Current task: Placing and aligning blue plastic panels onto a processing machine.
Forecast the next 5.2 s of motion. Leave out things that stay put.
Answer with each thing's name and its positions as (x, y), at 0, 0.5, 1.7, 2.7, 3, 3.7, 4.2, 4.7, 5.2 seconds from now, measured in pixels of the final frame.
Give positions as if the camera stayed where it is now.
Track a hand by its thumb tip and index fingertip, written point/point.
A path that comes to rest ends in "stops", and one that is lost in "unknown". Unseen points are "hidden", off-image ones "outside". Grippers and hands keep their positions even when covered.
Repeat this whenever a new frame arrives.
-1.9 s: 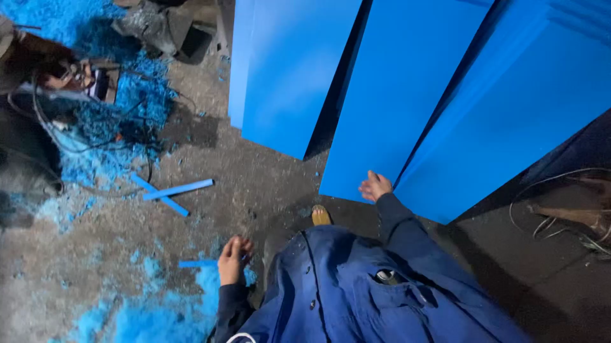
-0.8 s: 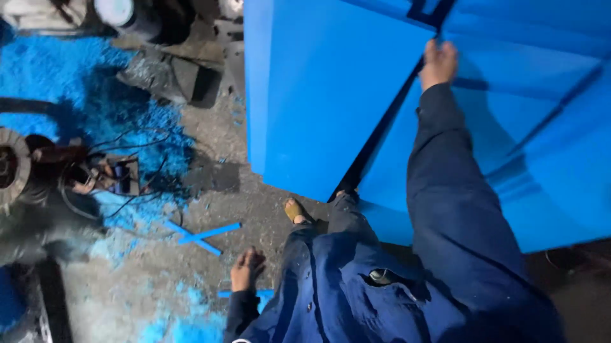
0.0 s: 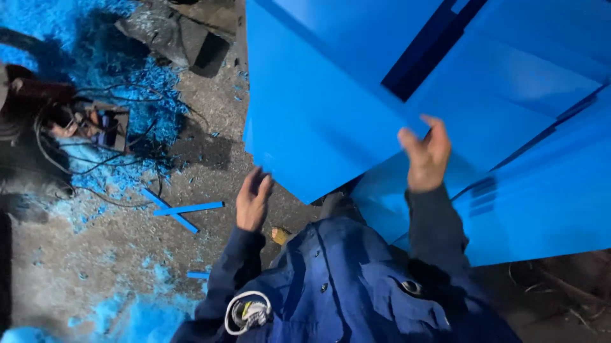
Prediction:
long blue plastic panel: (320, 116) (213, 213) (238, 291) (242, 333) outside outside outside outside outside
left hand: (267, 181)/(261, 168) (170, 300)/(129, 278) outside outside outside outside outside outside outside
right hand: (405, 133)/(417, 121) (213, 335)/(198, 312) (272, 254)/(284, 237) (297, 256)/(294, 255) (239, 281)/(241, 278) outside outside outside outside

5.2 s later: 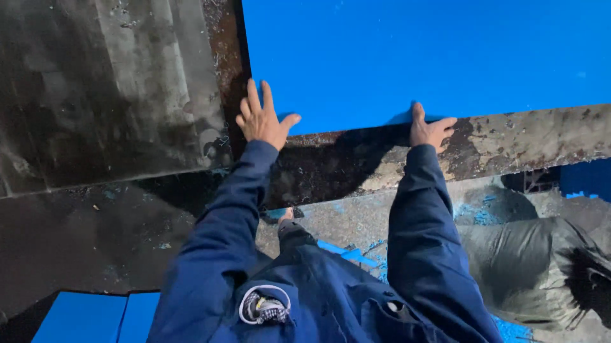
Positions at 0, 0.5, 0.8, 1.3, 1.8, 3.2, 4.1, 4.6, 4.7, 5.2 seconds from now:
long blue plastic panel: (430, 55) outside stops
left hand: (296, 118)/(262, 83) (278, 144)/(265, 116) (161, 219)/(151, 206) outside (87, 172)/(67, 141) (76, 154)/(35, 102) (57, 154)/(26, 106) stops
right hand: (416, 105)/(458, 120) (446, 92)/(458, 85) (325, 230)/(333, 232) (199, 181)/(217, 165) (130, 152)/(129, 101) (114, 153)/(110, 90) stops

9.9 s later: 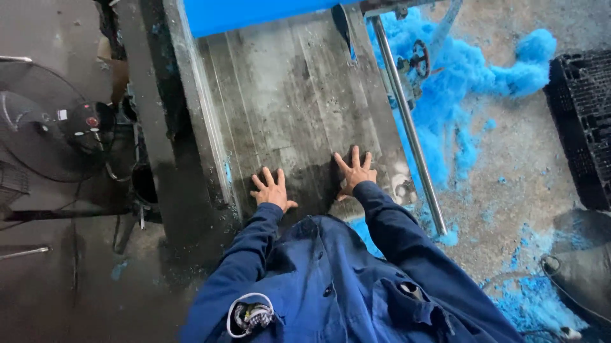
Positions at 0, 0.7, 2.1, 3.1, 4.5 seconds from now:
long blue plastic panel: (263, 12) (263, 12) (232, 46) (260, 29) (257, 47)
left hand: (295, 206)/(279, 169) (295, 206)/(278, 168) (294, 184)/(286, 166) (298, 185)/(279, 169) (262, 120)/(247, 98)
right hand: (340, 203)/(335, 155) (341, 201)/(336, 155) (277, 45)/(287, 38) (277, 69)/(283, 50) (274, 98)/(281, 77)

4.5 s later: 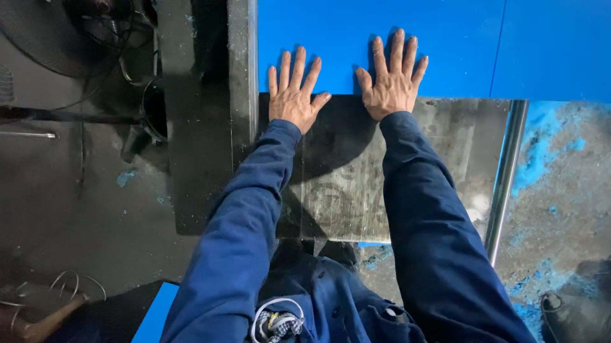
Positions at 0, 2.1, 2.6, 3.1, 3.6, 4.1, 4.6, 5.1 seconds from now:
short cut blue plastic panel: hidden (379, 213) (369, 311) outside outside outside outside outside
right hand: (357, 70)/(377, 38) (418, 257)/(427, 250) outside/(371, 327) outside outside unknown

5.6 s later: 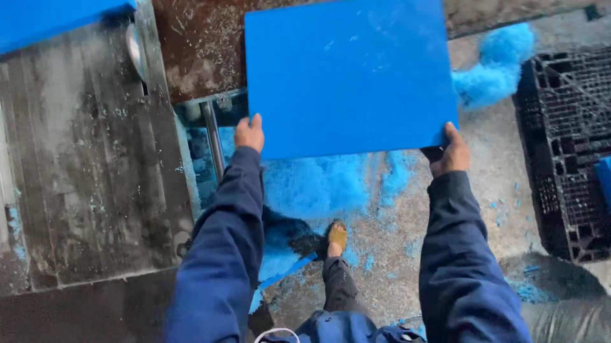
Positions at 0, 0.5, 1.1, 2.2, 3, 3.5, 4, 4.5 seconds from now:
short cut blue plastic panel: (349, 78) (364, 39) (313, 25) (313, 25) (313, 25) hidden hidden hidden
left hand: (255, 115)/(254, 125) (226, 254)/(221, 244) outside outside outside outside outside outside
right hand: (448, 123)/(441, 119) (340, 124)/(367, 107) (247, 245)/(258, 216) (166, 267)/(169, 248) (171, 248)/(183, 240) (156, 252)/(179, 243) (129, 257)/(162, 251) (68, 233)/(85, 209)

